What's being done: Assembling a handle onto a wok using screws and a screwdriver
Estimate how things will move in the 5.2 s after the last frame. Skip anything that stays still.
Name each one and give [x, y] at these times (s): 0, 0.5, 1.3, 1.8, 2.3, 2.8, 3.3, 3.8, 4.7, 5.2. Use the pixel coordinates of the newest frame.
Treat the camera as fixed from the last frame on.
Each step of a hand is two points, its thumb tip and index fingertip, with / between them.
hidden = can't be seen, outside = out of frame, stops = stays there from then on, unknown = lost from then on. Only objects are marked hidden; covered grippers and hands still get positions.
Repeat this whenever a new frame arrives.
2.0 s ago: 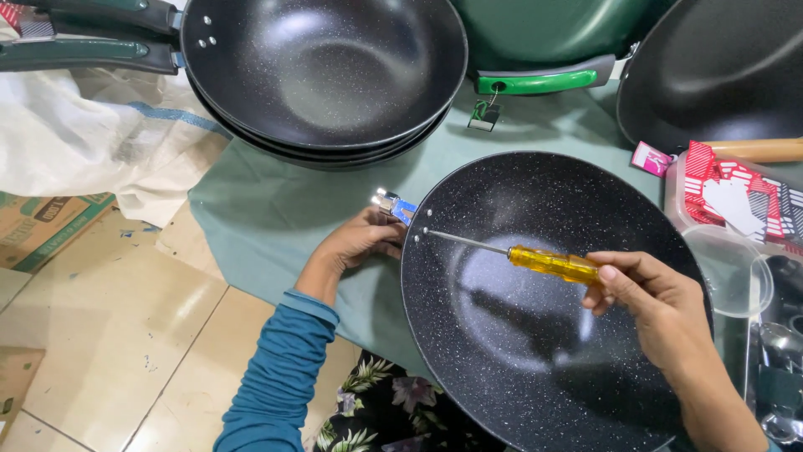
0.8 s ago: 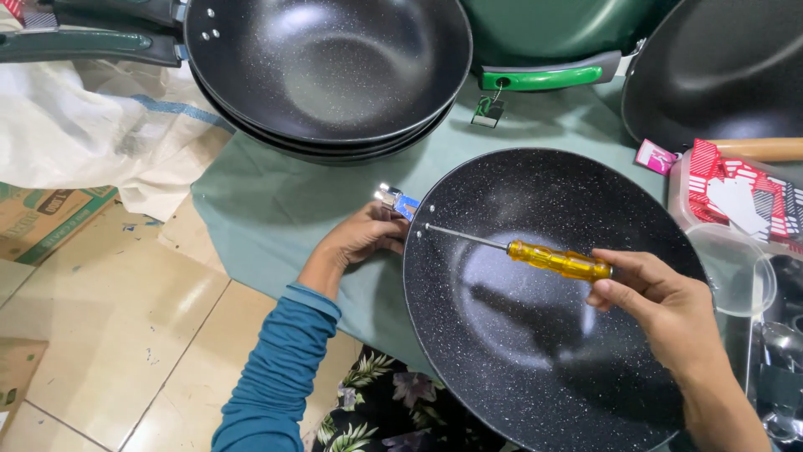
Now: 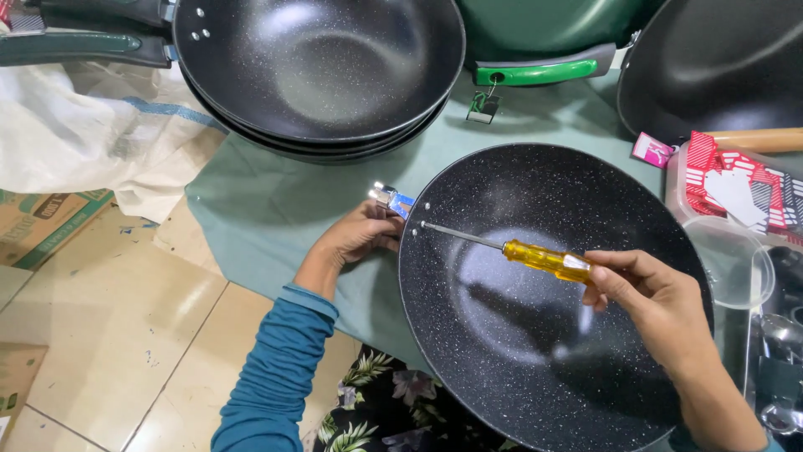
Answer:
right hand: [597, 275]/[586, 261] [599, 273]/[590, 260] [588, 287]/[587, 252] [585, 287]/[588, 250] [585, 285]/[587, 250] [585, 277]/[575, 266] [581, 280]/[577, 260] [586, 284]/[590, 242] [589, 277]/[586, 251] [591, 269]/[576, 253]

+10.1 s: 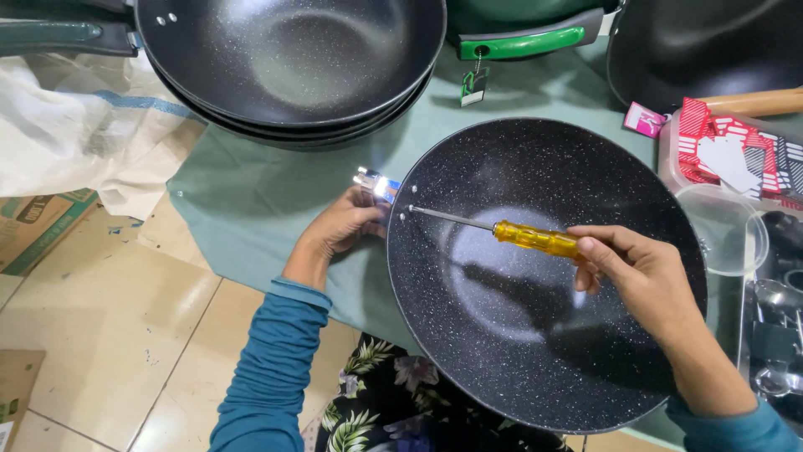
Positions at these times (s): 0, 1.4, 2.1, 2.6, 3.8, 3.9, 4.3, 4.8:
left hand: [389, 218]/[378, 195] [395, 207]/[397, 199] stops
right hand: [583, 245]/[567, 234] [581, 244]/[566, 229] [578, 259]/[571, 211] [583, 255]/[586, 218] [581, 259]/[581, 228] [582, 257]/[585, 229] [580, 250]/[576, 232] [579, 253]/[579, 213]

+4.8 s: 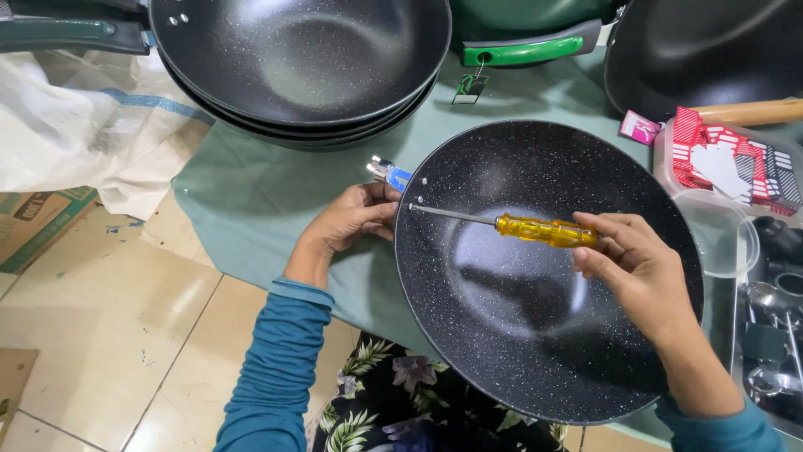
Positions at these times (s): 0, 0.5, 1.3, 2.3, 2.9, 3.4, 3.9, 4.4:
right hand: [580, 256]/[579, 218] [582, 252]/[577, 225] [581, 241]/[572, 216] [568, 258]/[560, 231] stops

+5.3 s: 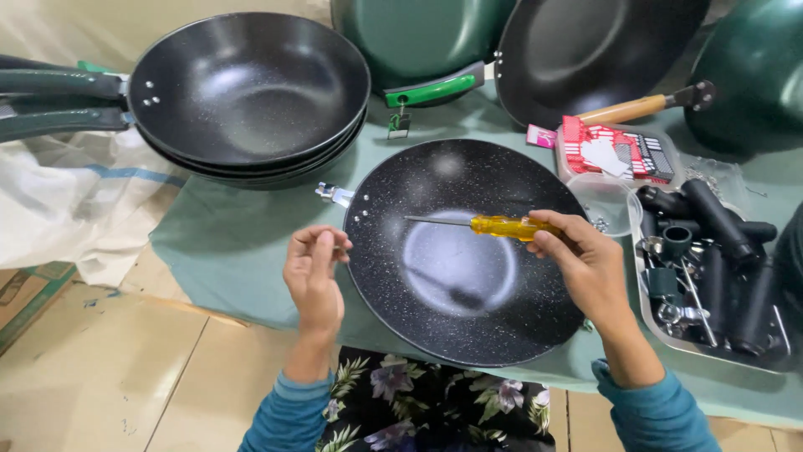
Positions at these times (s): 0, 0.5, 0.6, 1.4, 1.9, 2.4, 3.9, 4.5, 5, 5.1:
yellow-handled screwdriver: [496, 226] [715, 365] [712, 377] [618, 306] stops
black speckled wok with metal handle bracket: [469, 252] [469, 252] [469, 252] [469, 252] [465, 253] [464, 255] [438, 265] [454, 251] [456, 223] [456, 220]
left hand: [324, 234]/[329, 232] [691, 410]/[690, 352] [700, 403]/[697, 351] [613, 361]/[619, 327] [541, 385]/[548, 374] [450, 371]/[463, 367] [320, 230]/[287, 265] [398, 317]/[348, 264] [354, 206]/[354, 186] [354, 196]/[356, 182]
right hand: [540, 235]/[535, 214] [755, 423]/[776, 417] [741, 430]/[764, 430] [605, 349]/[614, 336] [593, 316]/[597, 293] [589, 286]/[600, 262] [547, 345]/[541, 320] [419, 355]/[425, 344] [531, 305]/[523, 291] [527, 303]/[518, 292]

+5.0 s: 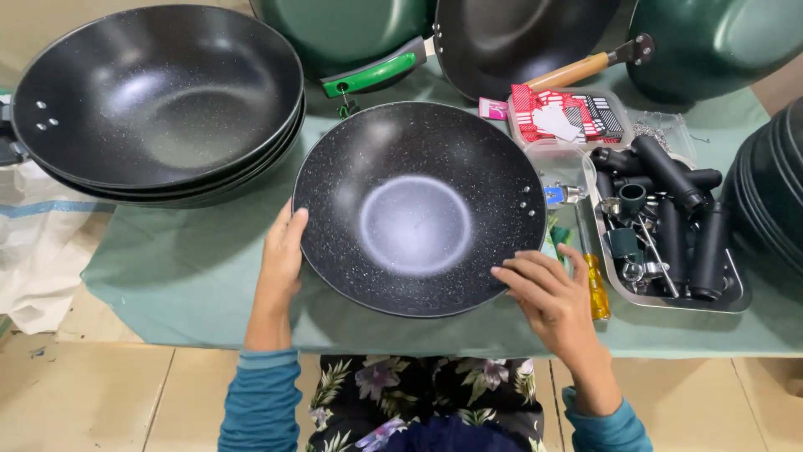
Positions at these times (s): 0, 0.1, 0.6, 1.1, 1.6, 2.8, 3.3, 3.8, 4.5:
black speckled wok with metal handle bracket: [419, 210] [420, 206] [415, 182] stops
black cylindrical wok handle: [668, 172] [668, 172] [668, 172] [668, 172] [668, 172] [759, 202] [678, 236] [667, 306] [648, 298]
left hand: [308, 208]/[306, 186] [307, 197]/[308, 181] [362, 243]/[305, 208] [468, 308]/[493, 313] [543, 274]/[548, 262] [665, 230]/[670, 201] [665, 264]/[664, 244] [636, 305]/[645, 289] [563, 253]/[563, 260]
right hand: [506, 285]/[495, 272] [501, 283]/[491, 274] [441, 274]/[431, 270] [500, 285]/[477, 269] [554, 250]/[560, 235] [734, 197]/[769, 176] [667, 239]/[705, 198] [687, 340]/[696, 314] [679, 322]/[683, 307]

